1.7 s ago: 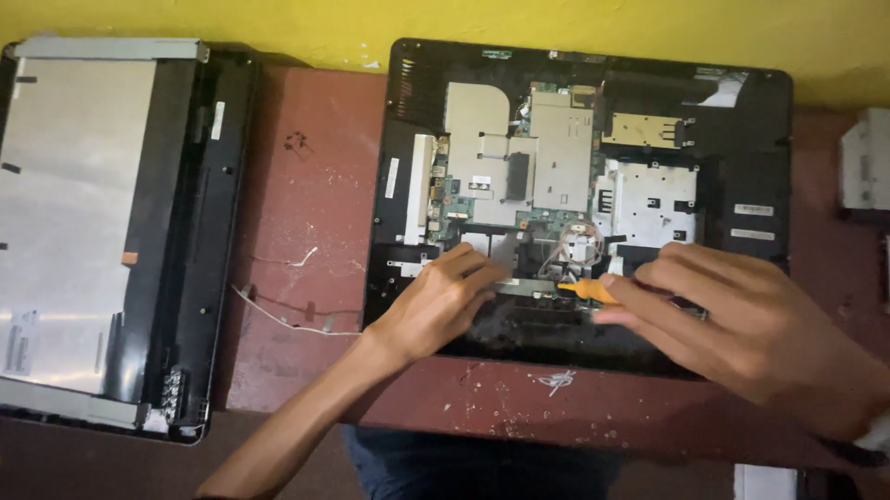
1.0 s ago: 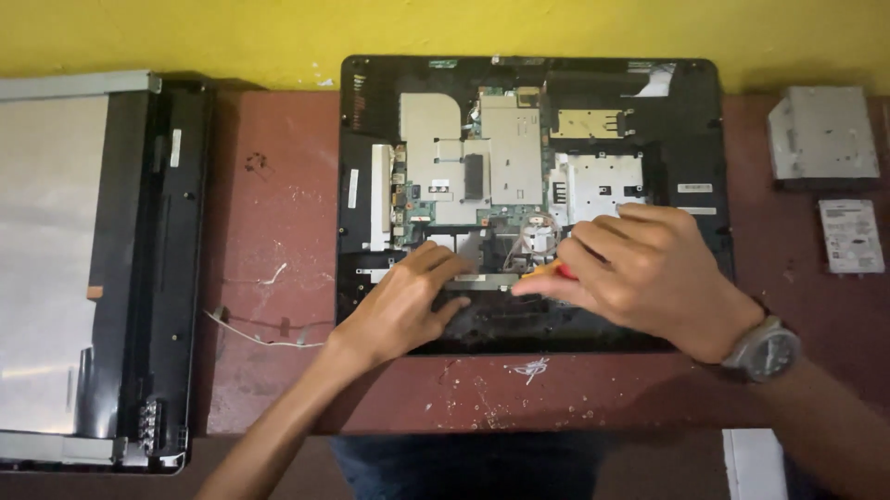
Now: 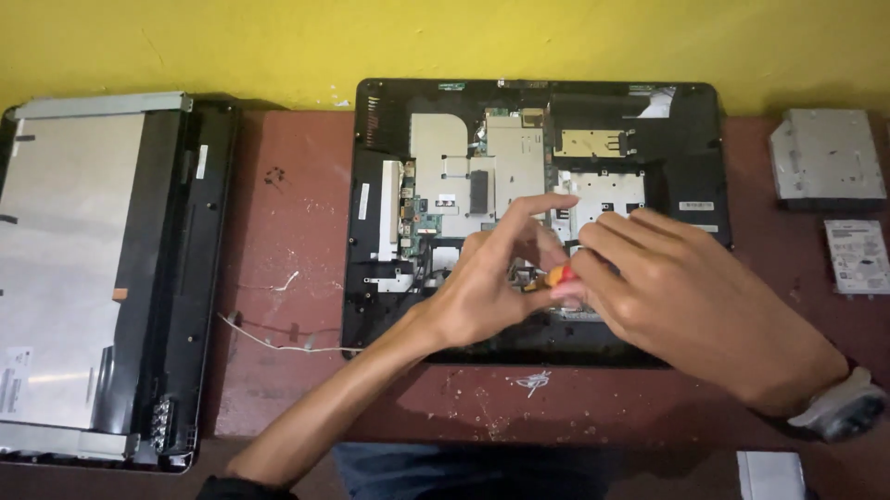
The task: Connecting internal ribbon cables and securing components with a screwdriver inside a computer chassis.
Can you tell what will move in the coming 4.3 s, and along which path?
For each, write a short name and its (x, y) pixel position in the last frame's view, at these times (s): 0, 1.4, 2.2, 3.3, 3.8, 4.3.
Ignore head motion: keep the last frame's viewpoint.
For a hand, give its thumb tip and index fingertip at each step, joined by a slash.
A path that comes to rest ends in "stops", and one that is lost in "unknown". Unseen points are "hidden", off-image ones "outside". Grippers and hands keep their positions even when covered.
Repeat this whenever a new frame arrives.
orange screwdriver with red cap: (555, 278) (549, 284) (554, 286) (554, 282) (552, 276) (510, 109)
left hand: (583, 301)/(571, 200) (568, 306)/(575, 214) (551, 302)/(572, 220) (571, 302)/(573, 272) (520, 275)/(532, 193) (492, 152)/(501, 142)
right hand: (581, 294)/(590, 260) (597, 297)/(555, 257) (608, 299)/(561, 277) (599, 294)/(548, 258) (554, 293)/(541, 252) (498, 94)/(505, 55)

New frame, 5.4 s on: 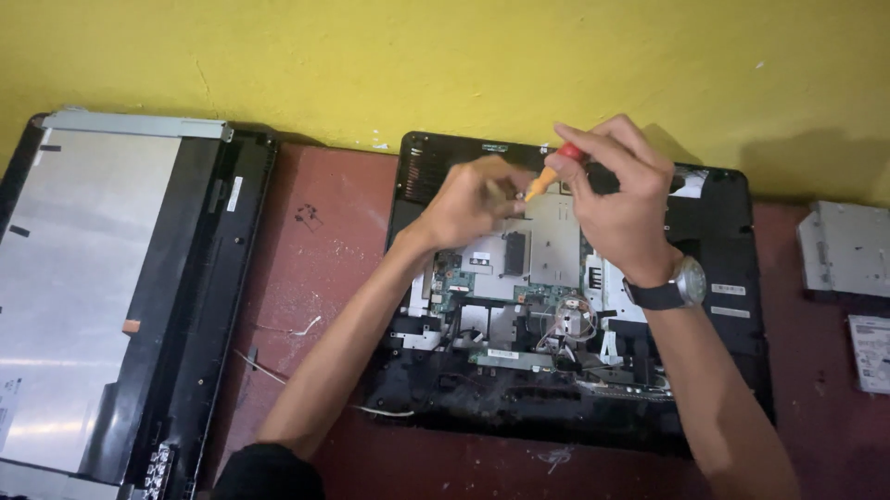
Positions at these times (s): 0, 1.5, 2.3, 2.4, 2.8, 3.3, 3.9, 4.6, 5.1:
left hand: (522, 202)/(533, 182) (562, 195)/(550, 147) (557, 185)/(554, 112) (548, 189)/(552, 103) (546, 195)/(546, 106) (545, 197)/(541, 123) (540, 195)/(542, 174) stops

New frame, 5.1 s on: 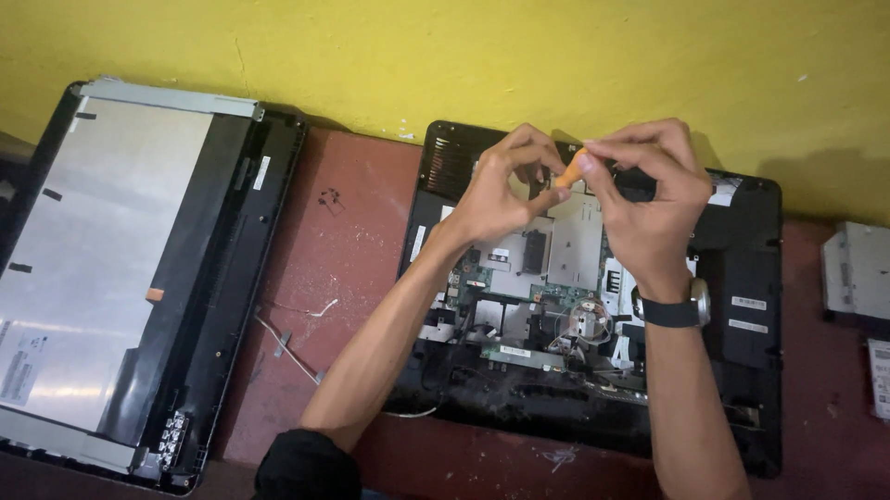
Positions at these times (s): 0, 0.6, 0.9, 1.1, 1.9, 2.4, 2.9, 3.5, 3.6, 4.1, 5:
orange screwdriver with red cap: (570, 172) (576, 163) (577, 162) (583, 160) (634, 248) (552, 350) (530, 341) (523, 336) (523, 336) (513, 340) (522, 342)
left hand: (565, 194)/(567, 171) (553, 184)/(563, 162) (523, 178)/(545, 161) (522, 181)/(545, 163) (546, 288)/(546, 285) (504, 351)/(504, 329) (458, 380)/(494, 306) (465, 348)/(498, 293) (466, 348)/(497, 293) (464, 349)/(495, 295) (513, 405)/(563, 293)
right hand: (581, 152)/(584, 136) (585, 152)/(593, 127) (572, 165)/(588, 122) (581, 162)/(602, 114) (635, 252)/(706, 211) (540, 354)/(593, 335) (521, 344)/(564, 321) (515, 341)/(550, 315) (513, 339)/(548, 313) (504, 347)/(534, 319) (493, 356)/(536, 339)

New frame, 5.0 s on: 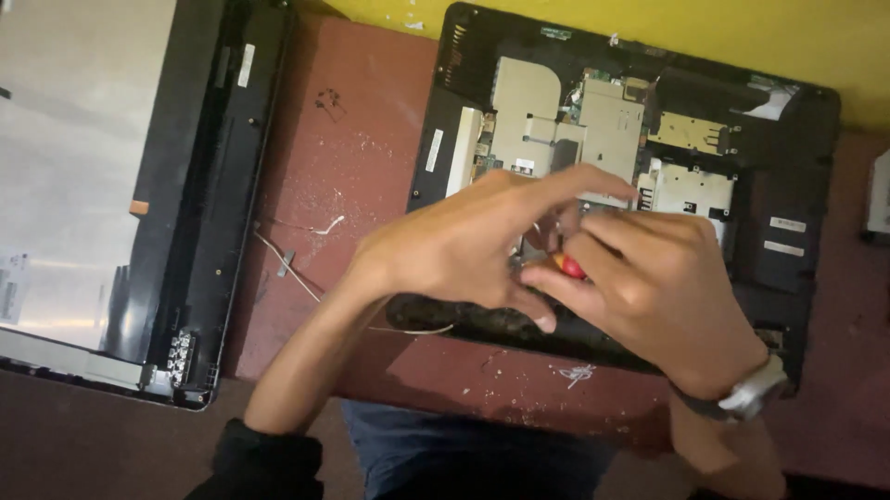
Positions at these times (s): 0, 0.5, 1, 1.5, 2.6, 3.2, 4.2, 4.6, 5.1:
orange screwdriver with red cap: (563, 262) (559, 261) (555, 260) (567, 272) (552, 269) (544, 269) (550, 274) (544, 273) (535, 266)
left hand: (552, 330)/(623, 204) (511, 309)/(636, 188) (536, 285)/(603, 161) (514, 279)/(574, 238) (545, 297)/(593, 199) (542, 297)/(588, 199) (538, 294)/(600, 203) (532, 301)/(609, 189) (526, 289)/(603, 190)
right hand: (526, 279)/(578, 260) (515, 224)/(575, 258) (559, 283)/(540, 257) (525, 315)/(535, 260) (546, 285)/(583, 268) (529, 301)/(564, 252) (534, 308)/(554, 241) (555, 276)/(580, 271) (574, 299)/(536, 267)

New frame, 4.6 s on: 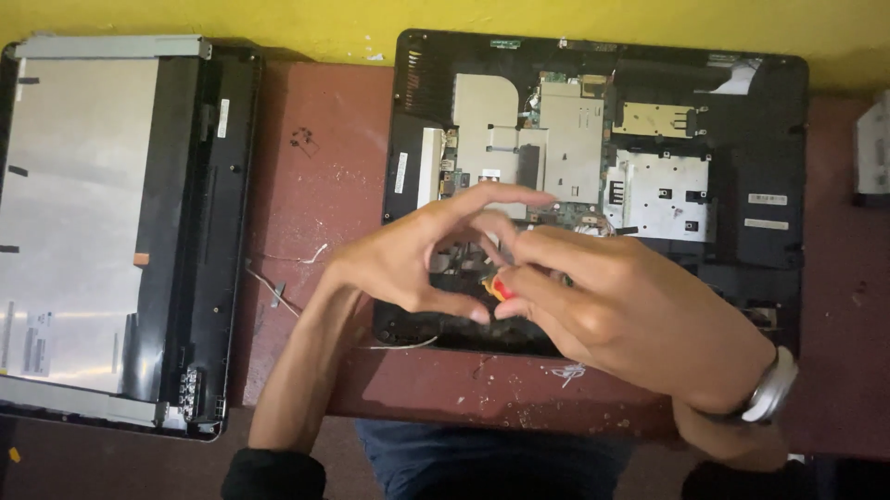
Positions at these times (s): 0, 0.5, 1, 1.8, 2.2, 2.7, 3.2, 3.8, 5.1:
left hand: (495, 314)/(545, 200) (488, 303)/(542, 201) (490, 301)/(547, 203) (488, 297)/(551, 216) (467, 303)/(547, 209) (493, 316)/(554, 237) (514, 304)/(532, 215) (508, 305)/(533, 194) (500, 311)/(531, 208)
right hand: (507, 289)/(532, 281) (532, 309)/(488, 283) (490, 315)/(501, 239) (485, 298)/(504, 256) (549, 308)/(490, 296) (511, 287)/(556, 321) (522, 302)/(486, 280) (497, 294)/(527, 283) (548, 276)/(532, 285)

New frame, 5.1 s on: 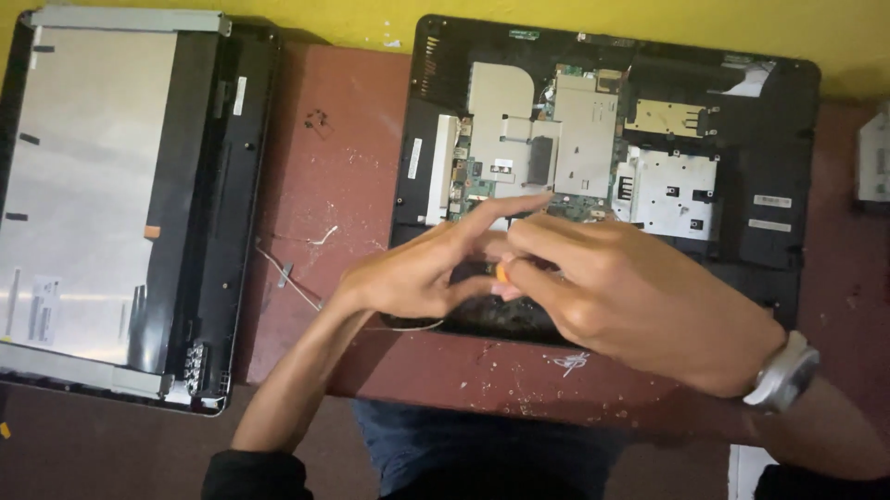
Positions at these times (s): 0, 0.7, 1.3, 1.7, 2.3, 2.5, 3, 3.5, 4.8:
orange screwdriver with red cap: (503, 272) (512, 277) (761, 404) (743, 406) (717, 402) (719, 409) (729, 414) (721, 407) (829, 385)
left hand: (509, 298)/(546, 196) (513, 296)/(538, 197) (561, 189)/(591, 160) (569, 161)/(575, 173) (540, 142)/(583, 137) (553, 146)/(570, 159) (576, 144)/(590, 147) (442, 103)/(456, 104) (535, 130)/(567, 135)
right hand: (558, 265)/(541, 273) (510, 295)/(500, 247) (828, 418)/(836, 409) (806, 425)/(811, 408) (774, 422)/(785, 403) (779, 428)/(791, 411) (793, 434)/(800, 418) (790, 417)/(790, 399) (833, 424)/(841, 435)

